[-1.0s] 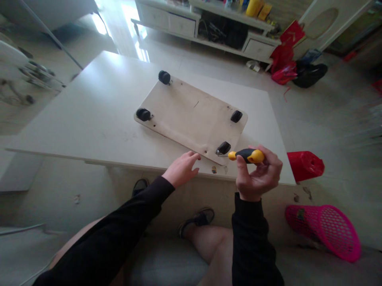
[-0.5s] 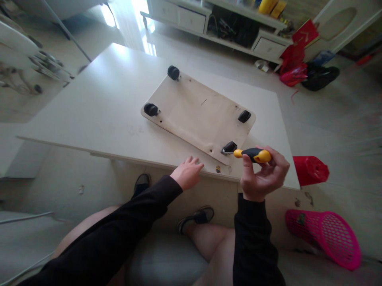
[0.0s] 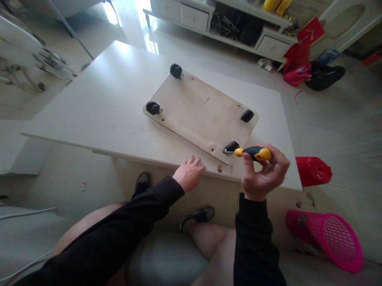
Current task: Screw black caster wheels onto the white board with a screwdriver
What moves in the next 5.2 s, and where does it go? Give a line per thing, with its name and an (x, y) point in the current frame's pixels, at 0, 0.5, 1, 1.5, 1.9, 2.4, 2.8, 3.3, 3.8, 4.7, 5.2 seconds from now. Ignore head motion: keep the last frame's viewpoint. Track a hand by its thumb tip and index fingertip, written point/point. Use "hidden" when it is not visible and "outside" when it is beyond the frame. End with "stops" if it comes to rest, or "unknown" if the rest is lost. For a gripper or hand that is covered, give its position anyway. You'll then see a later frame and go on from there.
yellow and black screwdriver: (249, 153) (244, 149) (242, 148) (243, 148) (243, 148) (245, 150) (246, 150) (244, 150) stops
right hand: (240, 155)/(267, 146) (236, 154)/(259, 142) (247, 154)/(256, 141) (248, 152)/(258, 144) (247, 151)/(257, 141) (247, 150)/(258, 146) (242, 150)/(260, 142) (245, 150)/(257, 143) (250, 153)/(255, 141) (249, 154)/(260, 141) (240, 155)/(259, 142)

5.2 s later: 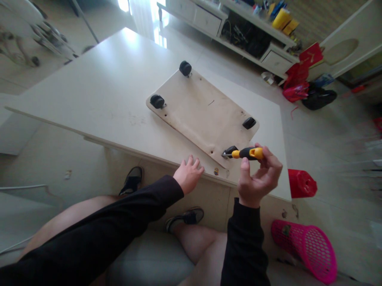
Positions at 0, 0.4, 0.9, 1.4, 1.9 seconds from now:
yellow and black screwdriver: (244, 153) (243, 152) (244, 151) (244, 152) (269, 163)
right hand: (241, 160)/(262, 149) (246, 160)/(261, 149) (247, 160)/(262, 149) (241, 159)/(263, 149) (274, 164)/(307, 162)

